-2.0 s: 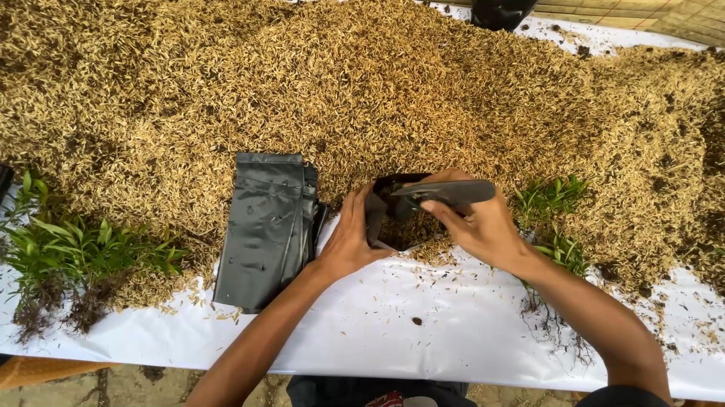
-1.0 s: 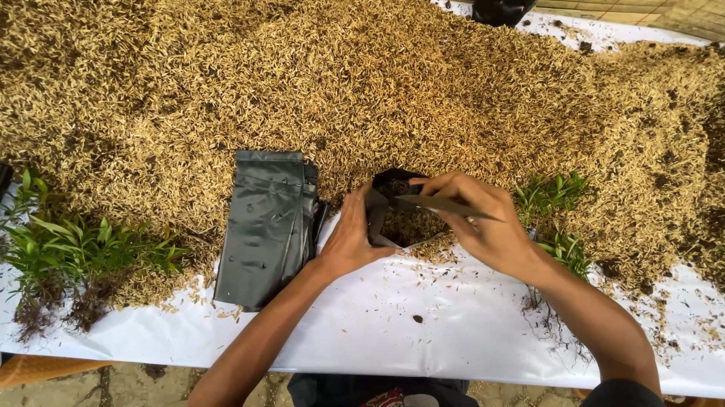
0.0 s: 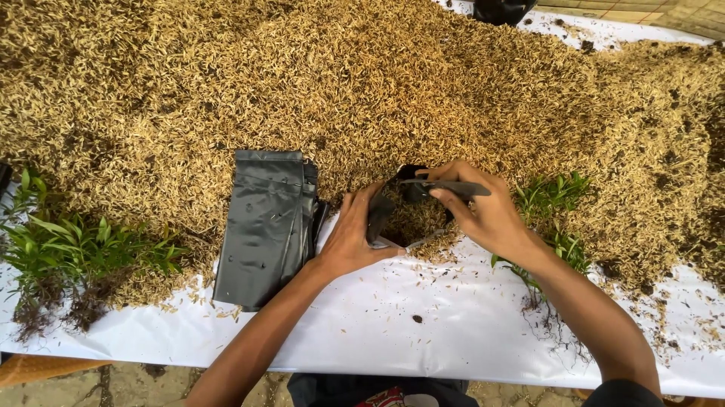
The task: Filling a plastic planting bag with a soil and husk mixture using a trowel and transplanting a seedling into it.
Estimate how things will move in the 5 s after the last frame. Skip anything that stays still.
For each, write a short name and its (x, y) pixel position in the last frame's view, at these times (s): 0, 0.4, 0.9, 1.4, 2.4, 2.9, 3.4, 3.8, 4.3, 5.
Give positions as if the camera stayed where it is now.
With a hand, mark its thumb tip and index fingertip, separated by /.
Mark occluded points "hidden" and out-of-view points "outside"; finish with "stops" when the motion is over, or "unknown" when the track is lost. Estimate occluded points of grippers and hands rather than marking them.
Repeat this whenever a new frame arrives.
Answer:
black hand trowel: (436, 188) (549, 61) (513, 38) (520, 27) (552, 29) (524, 47) (526, 66) (531, 48) (491, 43) (557, 51)
right hand: (437, 194)/(438, 193) (569, 67)/(574, 34) (524, 73)/(533, 45) (547, 53)/(556, 42) (571, 45)/(584, 54) (534, 60)/(564, 67) (550, 75)/(539, 55) (545, 57)/(566, 67) (501, 50)/(512, 43) (590, 53)/(601, 39)

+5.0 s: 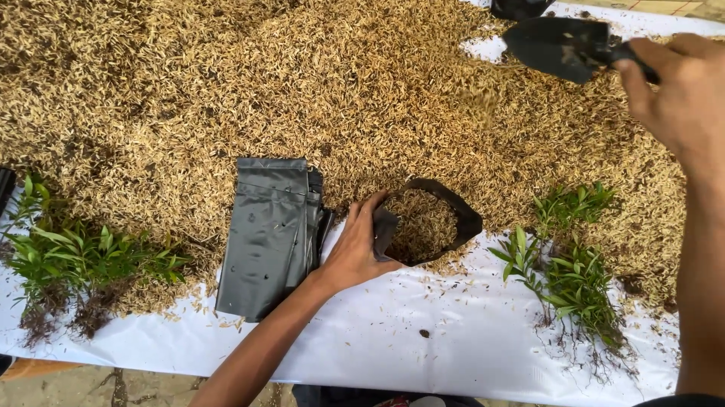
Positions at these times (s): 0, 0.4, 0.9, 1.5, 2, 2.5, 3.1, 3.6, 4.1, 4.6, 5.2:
black hand trowel: (583, 52) (566, 105) (527, 102) (520, 106) (517, 103) (564, 129) (502, 201) (502, 202) (528, 122) (499, 180) (484, 206)
left hand: (407, 268)/(383, 193) (411, 269)/(383, 192) (411, 269)/(383, 192) (409, 268)/(382, 191) (412, 271)/(382, 192) (417, 267)/(382, 191) (416, 274)/(379, 192) (384, 257)/(374, 195) (374, 221)/(381, 216) (405, 278)/(374, 191) (398, 266)/(375, 186)
right hand: (621, 55)/(635, 40) (594, 107)/(605, 83) (544, 106)/(546, 100) (536, 113)/(542, 109) (529, 104)/(531, 107) (596, 138)/(585, 136) (543, 208)/(531, 197) (539, 202)/(556, 180) (524, 206)/(542, 120) (449, 193)/(435, 180) (447, 223)/(429, 214)

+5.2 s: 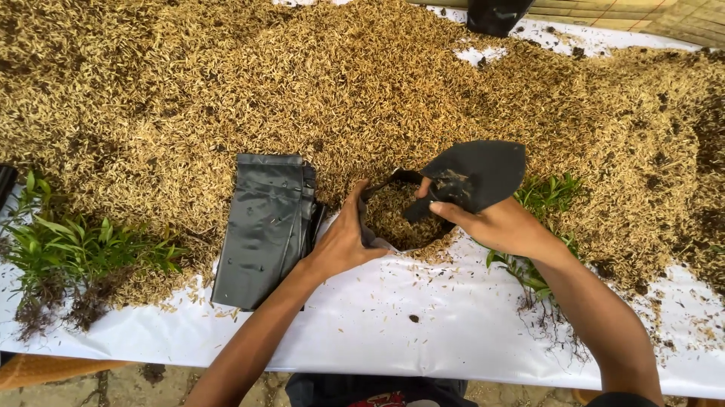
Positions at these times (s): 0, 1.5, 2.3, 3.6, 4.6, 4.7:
black hand trowel: (462, 181) (443, 171) (531, 97) (487, 111) (502, 176) (497, 178)
open black planting bag: (406, 211) (409, 209) (419, 203) stops
left hand: (387, 250)/(365, 175) (399, 247)/(371, 170) (405, 247)/(373, 176) (403, 242)/(377, 171) (411, 243)/(374, 177) (411, 243)/(375, 176)
right hand: (430, 198)/(414, 190) (424, 188)/(409, 175) (539, 122)/(532, 95) (503, 124)/(501, 112) (523, 190)/(508, 165) (516, 196)/(509, 161)

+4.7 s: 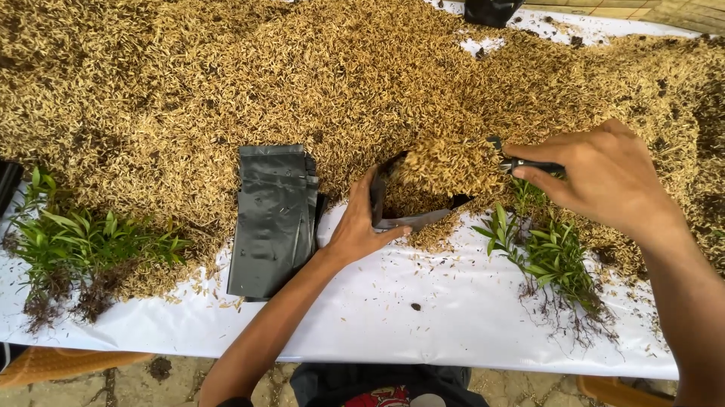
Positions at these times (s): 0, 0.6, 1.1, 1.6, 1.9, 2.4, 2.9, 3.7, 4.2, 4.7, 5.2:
black hand trowel: (494, 162) (484, 135) (474, 105) (470, 167) (482, 162) (479, 143) (489, 154) (581, 129) (511, 154) (464, 183) (464, 178)
left hand: (410, 231)/(374, 166) (411, 235)/(377, 167) (409, 236)/(376, 167) (411, 234)/(374, 163) (412, 231)/(373, 162) (422, 236)/(377, 162) (423, 238)/(370, 162) (376, 218)/(369, 166) (366, 208)/(368, 166) (374, 213)/(375, 169) (417, 242)/(371, 156)
right hand: (512, 179)/(505, 144) (515, 166)/(522, 137) (456, 140)/(453, 137) (447, 176)/(434, 164) (470, 172)/(462, 150) (448, 159)/(441, 149) (487, 172)/(478, 164) (550, 144)/(558, 122) (493, 178)/(520, 146) (453, 224)/(466, 176) (451, 221)/(463, 172)

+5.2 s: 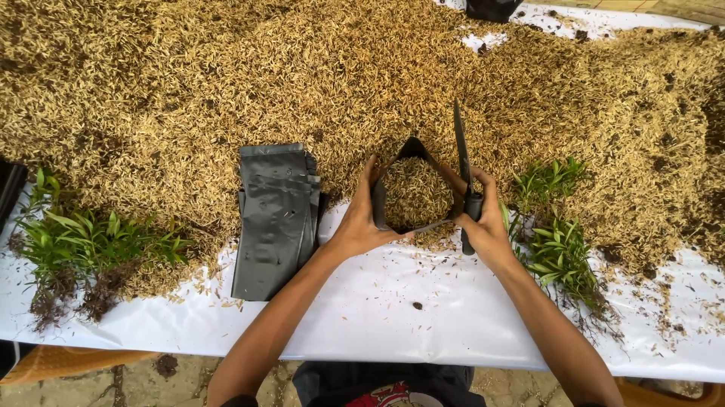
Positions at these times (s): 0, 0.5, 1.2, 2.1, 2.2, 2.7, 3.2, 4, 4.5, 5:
black hand trowel: (466, 175) (489, 176) (571, 91) (502, 94) (499, 96) (481, 91) (519, 81) (489, 155) (497, 118) (496, 84)
left hand: (418, 240)/(371, 154) (413, 238)/(370, 158) (411, 233)/(372, 163) (410, 233)/(373, 163) (408, 232)/(373, 163) (407, 233)/(373, 163) (408, 234)/(373, 164) (412, 235)/(375, 166) (415, 238)/(380, 166) (412, 239)/(379, 170)
right hand: (453, 219)/(464, 169) (471, 206)/(493, 166) (583, 116)/(605, 117) (516, 103)/(528, 88) (512, 105)/(524, 93) (490, 99)/(496, 89) (538, 87)/(539, 95) (512, 171)/(525, 140) (541, 146)/(553, 125) (443, 140)/(448, 121)

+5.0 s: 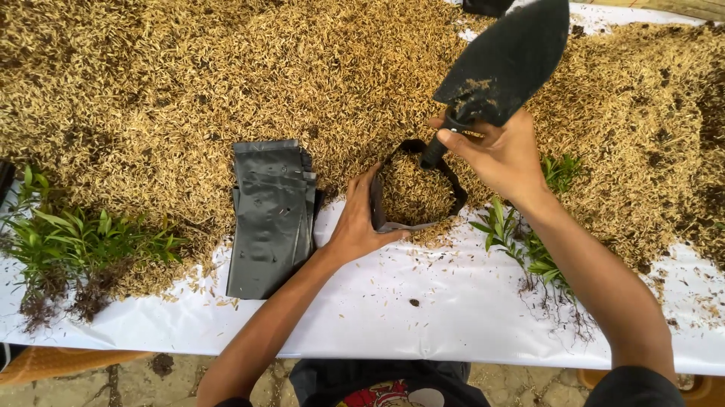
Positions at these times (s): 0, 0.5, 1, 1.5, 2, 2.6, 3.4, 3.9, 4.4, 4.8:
black hand trowel: (493, 79) (470, 140) (477, 159) (470, 156) (481, 170) (476, 68) (521, 78) (494, 93) (531, 74) (529, 89)
right hand: (440, 137)/(444, 116) (426, 173)/(437, 147) (444, 182)/(451, 163) (418, 178)/(426, 165) (443, 190)/(445, 173) (450, 128)/(472, 71) (549, 98)/(539, 78) (513, 102)/(515, 81) (550, 90)/(557, 69) (551, 108)/(544, 89)

